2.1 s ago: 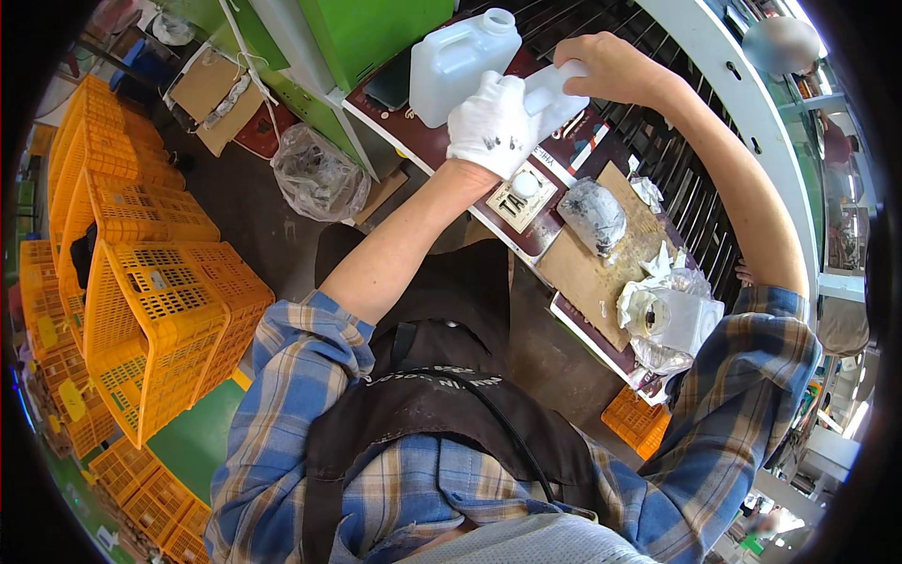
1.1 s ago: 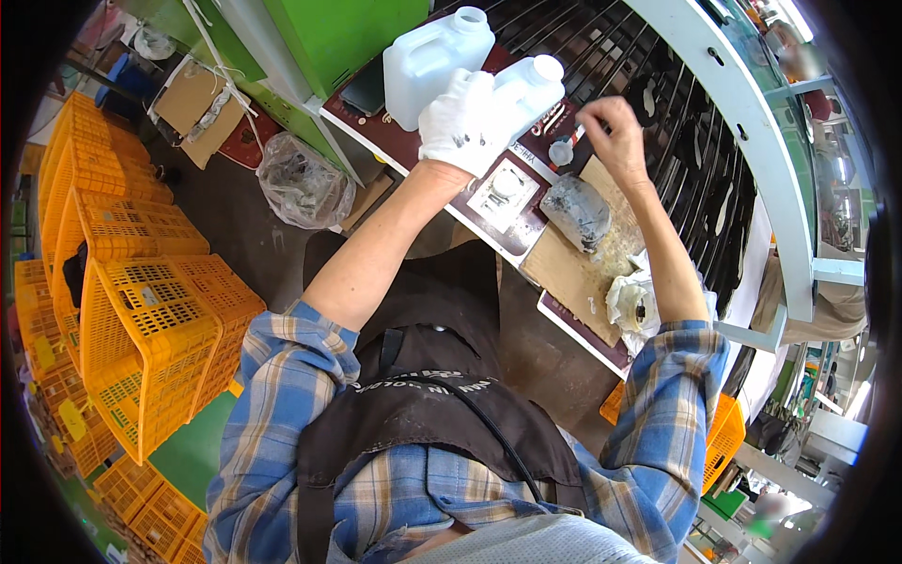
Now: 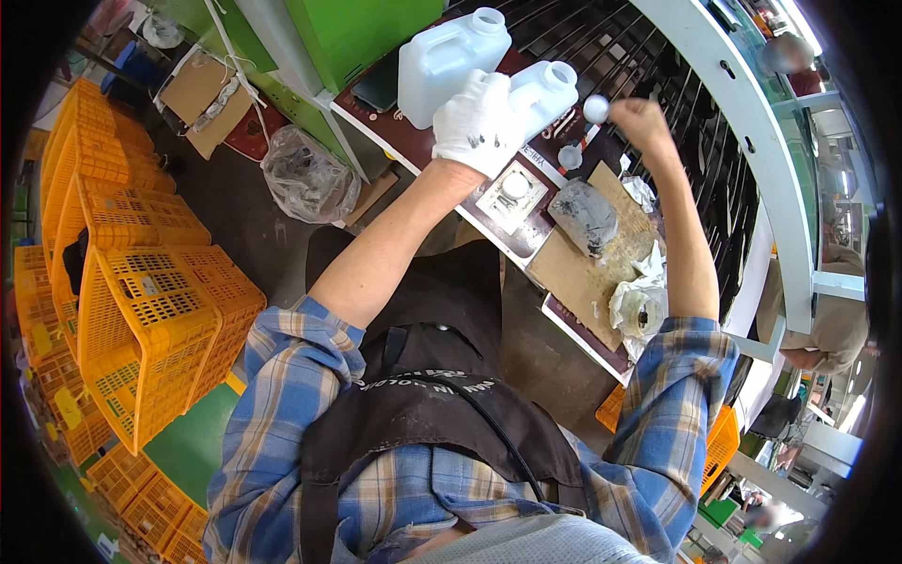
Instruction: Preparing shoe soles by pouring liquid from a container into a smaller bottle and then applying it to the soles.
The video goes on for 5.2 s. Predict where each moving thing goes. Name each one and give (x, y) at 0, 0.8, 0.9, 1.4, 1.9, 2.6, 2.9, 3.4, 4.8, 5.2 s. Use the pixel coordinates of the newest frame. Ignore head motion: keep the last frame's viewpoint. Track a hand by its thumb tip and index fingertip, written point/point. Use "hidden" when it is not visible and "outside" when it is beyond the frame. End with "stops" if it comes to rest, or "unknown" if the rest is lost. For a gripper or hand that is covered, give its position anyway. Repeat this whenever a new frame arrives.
white plastic jug with blue label: (537, 99) (535, 100) (536, 99) (536, 98) (532, 99) (508, 111) (525, 133) (520, 139) (98, 146) (98, 135)
plain translucent plastic jug: (448, 62) (448, 62) (448, 62) (448, 62) (448, 62) (448, 62) (427, 59) (238, 78) (120, 72) (114, 75)
small white inner plug: (596, 109) (567, 154) (567, 155) (566, 154) (563, 155) hidden hidden hidden hidden hidden
left hand: (518, 102)/(501, 96) (516, 102)/(503, 92) (525, 102)/(502, 94) (521, 103)/(501, 93) (520, 100)/(501, 92) (465, 91)/(422, 36) (448, 36)/(440, 6) (218, 94)/(209, 67) (94, 75)/(118, 59) (94, 79)/(108, 66)
right hand: (608, 109)/(608, 112) (579, 155)/(584, 152) (580, 153)/(583, 151) (572, 156)/(579, 153) (592, 130)/(592, 128) (544, 106)/(547, 84) (549, 113)/(559, 98) (561, 123)/(578, 128) (90, 146)/(98, 136) (93, 131)/(101, 120)

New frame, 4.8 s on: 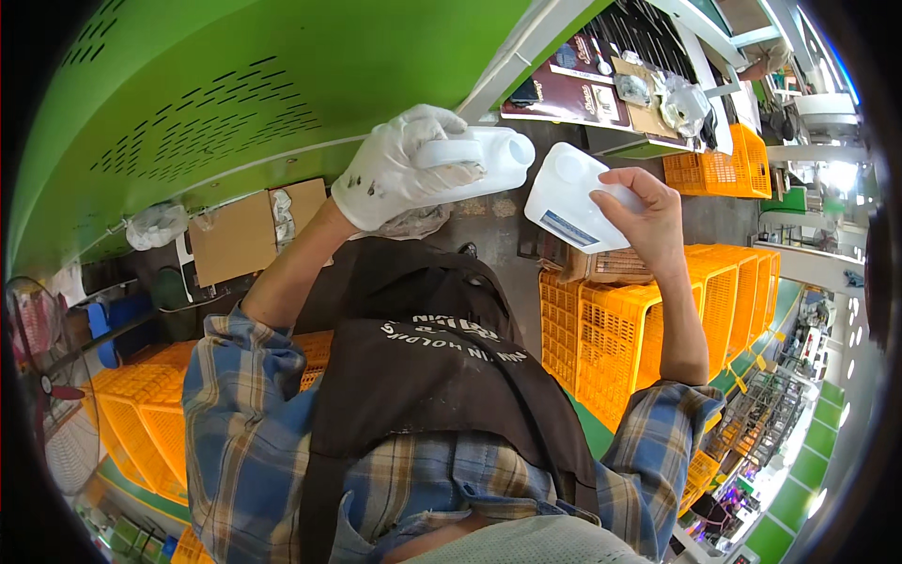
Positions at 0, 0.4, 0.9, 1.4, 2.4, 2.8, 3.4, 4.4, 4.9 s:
white plastic jug with blue label: (578, 200) (549, 204) (509, 188) (491, 183) (487, 178) (473, 176) stops
plain translucent plastic jug: (472, 162) (440, 177) (393, 176) (374, 181) (374, 178) (365, 178) stops
left hand: (473, 175)/(457, 153) (436, 191)/(416, 176) (395, 192)/(389, 156) (377, 200)/(363, 172) (373, 196)/(357, 177) (361, 196)/(350, 172) (362, 201)/(342, 188) (363, 200)/(347, 185) (362, 199)/(350, 177)
right hand: (598, 195)/(603, 182) (564, 197)/(569, 183) (523, 179)/(528, 163) (496, 173)/(503, 155) (488, 167)/(497, 147) (472, 163)/(479, 141) (469, 166)/(475, 144) (468, 164)/(474, 145) (462, 162)/(469, 142)

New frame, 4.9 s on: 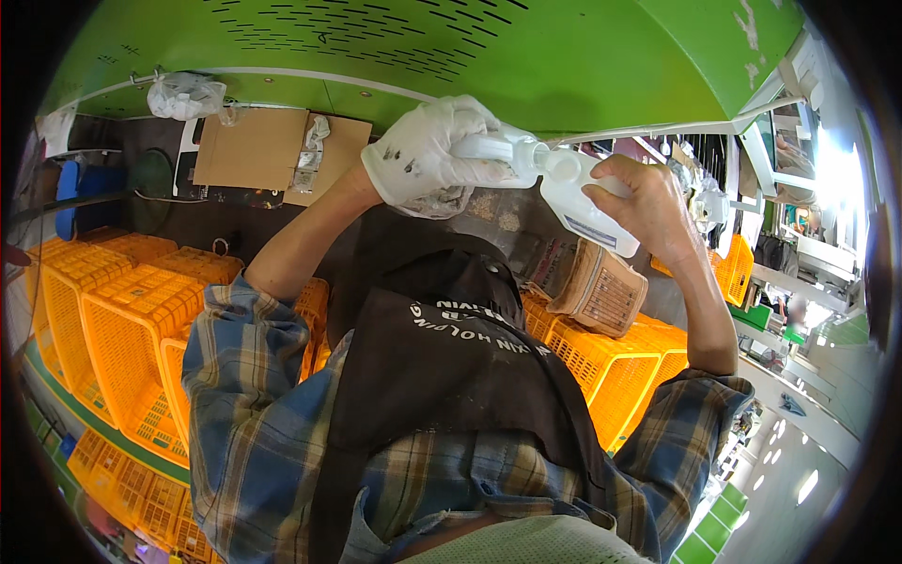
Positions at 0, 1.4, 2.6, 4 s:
white plastic jug with blue label: (589, 204) (569, 192) stops
plain translucent plastic jug: (489, 158) (455, 157) stops
left hand: (499, 176)/(487, 147) (457, 175)/(456, 136) stops
right hand: (594, 191)/(600, 176) (568, 176)/(577, 158) (565, 176)/(573, 157) (563, 169)/(574, 154)

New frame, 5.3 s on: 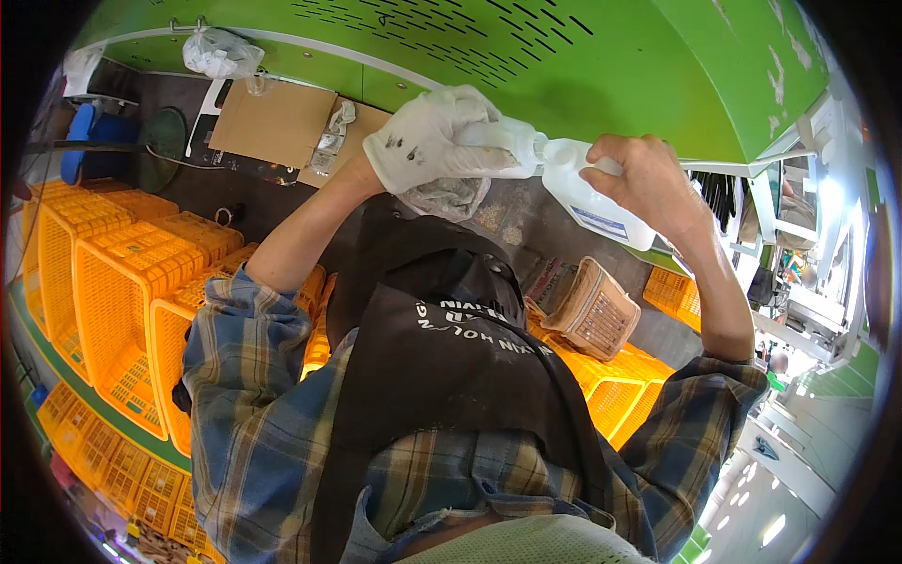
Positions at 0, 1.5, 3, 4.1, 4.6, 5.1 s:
white plastic jug with blue label: (598, 195) (601, 197) (601, 199) (601, 199) (614, 195) (637, 187)
plain translucent plastic jug: (492, 147) (494, 150) hidden (496, 154) (520, 143) (581, 148)
right hand: (592, 172)/(601, 159) (594, 172)/(602, 159) (590, 178)/(598, 163) (593, 178)/(601, 163) (646, 163)/(645, 155) (701, 167)/(691, 144)

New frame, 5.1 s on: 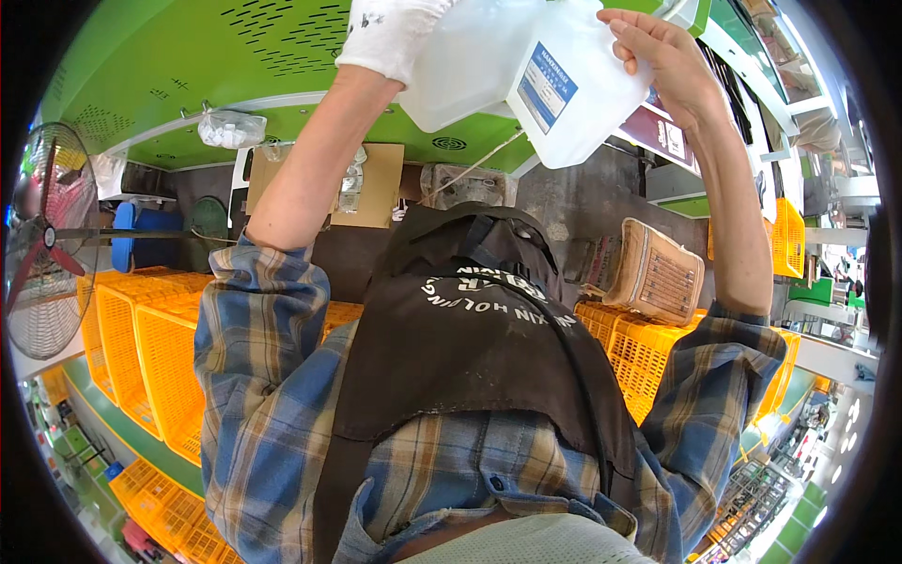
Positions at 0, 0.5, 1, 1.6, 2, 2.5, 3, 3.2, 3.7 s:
white plastic jug with blue label: (578, 85) (578, 88) (579, 113) (567, 106) (566, 106) (568, 107) (565, 100) stops
plain translucent plastic jug: (468, 59) (475, 68) (446, 94) (455, 93) stops
left hand: outside outside (465, 60)/(451, 54) (466, 87)/(448, 76) (471, 96)/(446, 85) (468, 107)/(451, 91) (467, 100)/(443, 87) stops
right hand: (616, 28)/(603, 20) (605, 29)/(595, 25) (583, 78)/(587, 80) (560, 78)/(566, 77) (550, 80)/(553, 78) (545, 86)/(550, 83) (539, 80)/(548, 80) stops

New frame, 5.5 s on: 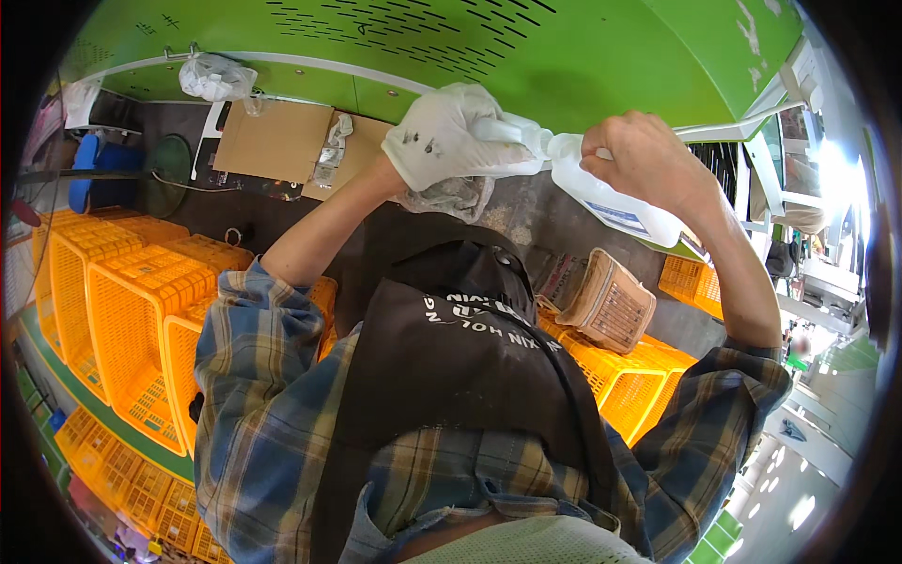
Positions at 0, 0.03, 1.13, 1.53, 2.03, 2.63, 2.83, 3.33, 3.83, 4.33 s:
white plastic jug with blue label: (615, 192) (614, 192) (607, 198) (604, 190) (605, 173) (620, 166) (623, 160) (625, 164) (618, 170) (605, 171)
plain translucent plastic jug: (499, 145) (499, 146) (497, 153) (508, 136) (553, 148) (585, 157) (570, 165) (573, 170) (573, 180) (564, 121)
left hand: (511, 157)/(500, 129) (511, 158)/(500, 130) (511, 159)/(498, 136) (543, 98)/(518, 84) (616, 90)/(613, 88) (682, 100)/(671, 117) (680, 105)/(668, 117) (679, 114)/(671, 124) (676, 111)/(675, 126) (593, 103)/(571, 90)
right hand: (594, 162)/(596, 158) (594, 162)/(596, 159) (593, 166)/(596, 161) (625, 144)/(622, 142) (652, 147)/(646, 120) (681, 129)/(676, 104) (691, 125)/(683, 104) (695, 128)/(689, 108) (690, 132)/(683, 112) (649, 150)/(648, 133)

